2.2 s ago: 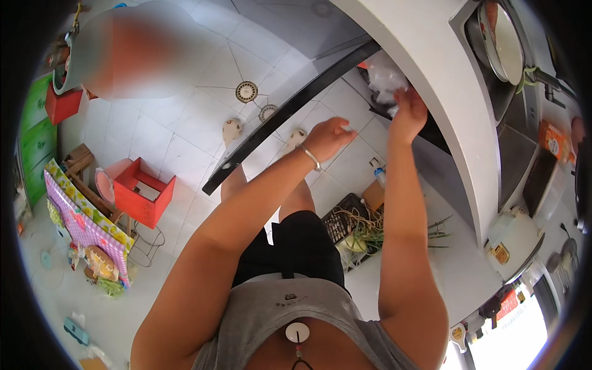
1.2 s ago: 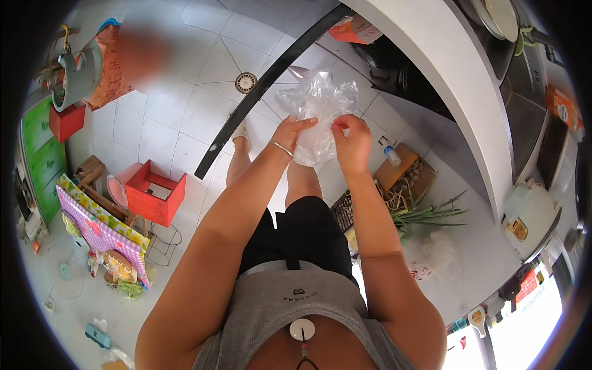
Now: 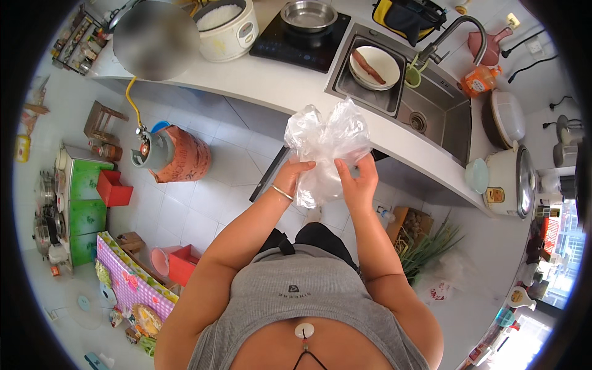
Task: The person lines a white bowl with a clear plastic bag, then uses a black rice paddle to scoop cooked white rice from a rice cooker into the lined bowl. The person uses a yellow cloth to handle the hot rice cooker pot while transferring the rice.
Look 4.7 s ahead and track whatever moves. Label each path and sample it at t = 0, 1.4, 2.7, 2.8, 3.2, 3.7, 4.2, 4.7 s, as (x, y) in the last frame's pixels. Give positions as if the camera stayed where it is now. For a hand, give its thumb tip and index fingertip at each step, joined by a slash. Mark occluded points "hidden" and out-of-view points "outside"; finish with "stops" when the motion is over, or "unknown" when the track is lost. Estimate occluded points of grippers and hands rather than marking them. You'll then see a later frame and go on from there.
bunch of clear plastic bags: (326, 146) (291, 108) (247, 110) (261, 123) (314, 187) (332, 161) hidden hidden
clear plastic bag: hidden hidden (353, 206) (381, 210) (372, 228) (337, 210) (321, 157) (326, 157)
clear plastic bag: hidden hidden (363, 208) (389, 214) (376, 227) (339, 213) (325, 158) (341, 171)
black-edged cabinet door: (269, 174) (269, 174) (269, 174) (269, 174) (269, 174) (269, 174) (269, 174) (289, 166)
left hand: (311, 157)/(319, 149) (265, 101)/(277, 96) (232, 115)/(241, 108) (241, 122)/(245, 120) (307, 172)/(297, 173) (328, 167)/(328, 169) (288, 170)/(272, 147) (278, 185)/(263, 170)
right hand: (339, 162)/(345, 154) (369, 206)/(362, 205) (412, 184)/(408, 177) (403, 193)/(406, 188) (336, 227)/(332, 216) (321, 183)/(330, 168) (336, 119)/(341, 112) (332, 101)/(337, 94)

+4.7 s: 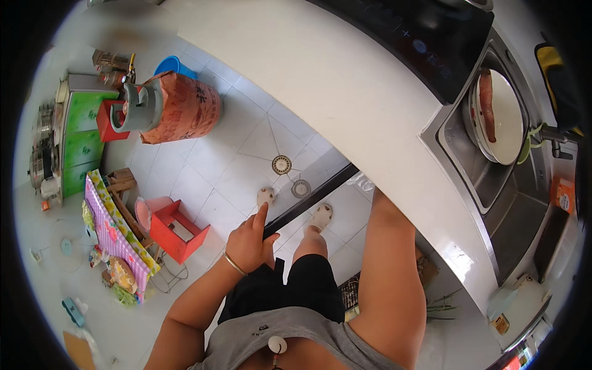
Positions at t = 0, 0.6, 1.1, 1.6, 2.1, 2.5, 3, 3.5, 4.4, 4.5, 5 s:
clear plastic bag: (363, 182) (384, 233) (394, 313) (417, 330) (433, 289) (376, 299) (406, 206) (492, 170) (431, 159) (443, 147) (498, 13)
clear plastic bag: (374, 215) (386, 239) (398, 313) (423, 330) (433, 301) (402, 334) (433, 205) (478, 235) (470, 302) (466, 304) (468, 298)
black-edged cabinet door: (305, 203) (314, 214) (408, 221) hidden hidden hidden hidden hidden hidden hidden hidden
white bowl: (498, 117) (498, 117) (498, 117) (498, 117) (498, 117) (498, 117) (493, 113) (530, 136) (536, 247) (530, 247) (498, 252)
strip of cured meat: (487, 105) (487, 105) (487, 105) (487, 105) (487, 105) (487, 105) (487, 105) (500, 120) (477, 108) (485, 109) (511, 129)
left hand: (277, 236)/(263, 204) (304, 263)/(292, 250) (394, 248)/(409, 229) (416, 257)/(411, 241) (396, 281)/(400, 236) (375, 274)/(397, 241) (406, 152)/(431, 139) (497, 131)/(509, 84) (458, 104)/(456, 95) (466, 107)/(464, 95) unknown
right hand: (404, 108)/(414, 101) (394, 257)/(403, 252) (399, 319)/(402, 313) (443, 339)/(434, 317) (439, 330)/(444, 318) (427, 301)/(427, 276) (481, 144)/(473, 147) (510, 174)/(503, 184) (501, 269)/(493, 278) (495, 270)/(486, 278) (466, 262)/(454, 273)

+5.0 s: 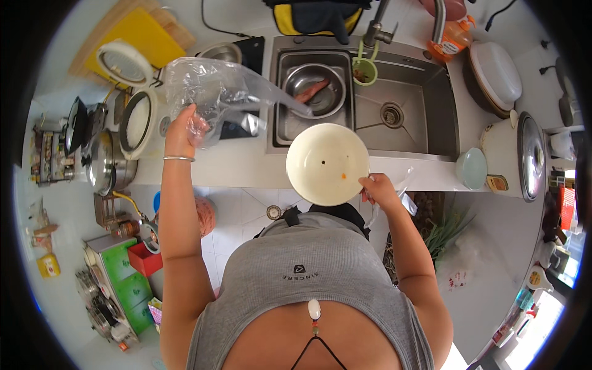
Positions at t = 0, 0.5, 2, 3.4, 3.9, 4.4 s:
clear plastic bag: (222, 94) (224, 122) (231, 131) (251, 123) (298, 120) (322, 124)
clear plastic bag: (396, 196) (376, 225) (322, 330) (329, 203) (322, 214) (328, 218)
small orange food scrap: (343, 176) (343, 176) outside hidden hidden hidden
left hand: (189, 103)/(195, 114) (187, 138)/(210, 136) (200, 152)/(209, 153) (208, 147)/(224, 148) (294, 167)/(289, 163) (310, 167)/(305, 162)
right hand: (360, 179)/(363, 191) (358, 196)/(352, 197) (317, 368)/(299, 361) (304, 140)/(302, 140) (300, 151)/(301, 150) (313, 153)/(320, 162)

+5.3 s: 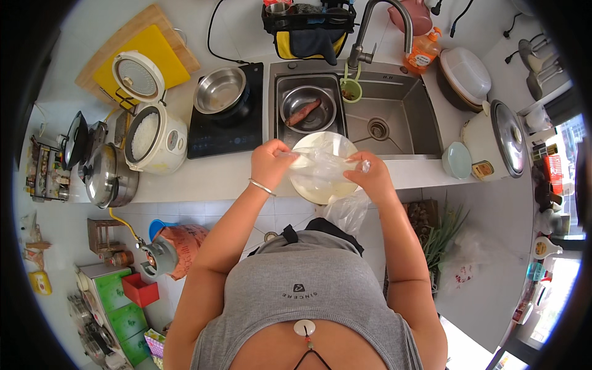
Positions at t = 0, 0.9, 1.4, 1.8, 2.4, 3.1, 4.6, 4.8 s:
clear plastic bag: (319, 166) (327, 176) (332, 157) (327, 142) (331, 155) stops
clear plastic bag: (348, 209) (372, 201) (389, 192) (374, 202) (368, 203) (380, 214) (370, 166) (350, 168)
left hand: (294, 154)/(287, 150) (301, 160)/(289, 152) (291, 156)/(282, 149) (284, 169)/(279, 139) (286, 140)/(292, 135) (268, 171)/(262, 168) (350, 174)/(353, 170) (333, 163)/(338, 165)
right hand: (348, 167)/(352, 164) (364, 159)/(365, 159) (405, 151)/(404, 150) (377, 156)/(376, 159) (368, 149)/(370, 157) (383, 174)/(388, 172) (423, 126)/(388, 117) (369, 160)/(363, 152)

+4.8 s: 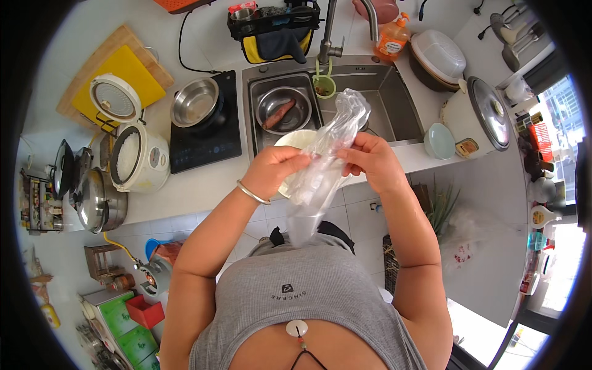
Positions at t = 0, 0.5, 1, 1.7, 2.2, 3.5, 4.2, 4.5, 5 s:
clear plastic bag: (326, 162) (297, 143) (262, 109) (279, 119) (296, 128) (290, 141) (301, 144) (301, 140) (284, 169)
left hand: (307, 160)/(313, 161) (237, 126)/(254, 129) (200, 123)/(219, 117) (286, 161)/(277, 152) (295, 159)/(290, 156) (289, 131)/(262, 141) (242, 135)/(239, 142) (241, 156)/(234, 157) (237, 159)/(247, 159)
right hand: (343, 151)/(336, 144) (356, 137)/(352, 139) (319, 138)/(307, 143) (284, 140)/(295, 147) (303, 139)/(304, 149) (319, 139)/(323, 100) (377, 117)/(368, 96) (385, 134)/(370, 120) (358, 167)/(348, 172)

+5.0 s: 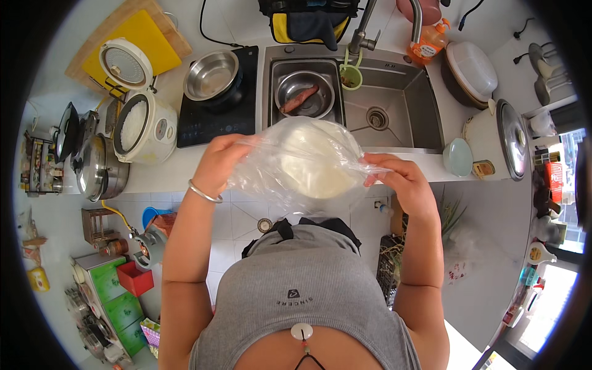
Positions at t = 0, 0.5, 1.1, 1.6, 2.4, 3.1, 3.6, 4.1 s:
clear plastic bag: (303, 166) (324, 161) stops
left hand: (251, 145)/(262, 146) (288, 145)/(284, 149) (283, 127)/(277, 142) (258, 152)/(252, 149) (283, 192)/(288, 188) (228, 165)/(234, 166) (220, 181)/(222, 181) (199, 195)/(200, 195)
right hand: (381, 176)/(370, 179) (374, 149)/(374, 151) (357, 128)/(362, 133) (378, 146)/(383, 137) (358, 194)/(355, 189) (409, 158)/(406, 156) (374, 54)/(370, 53) unknown

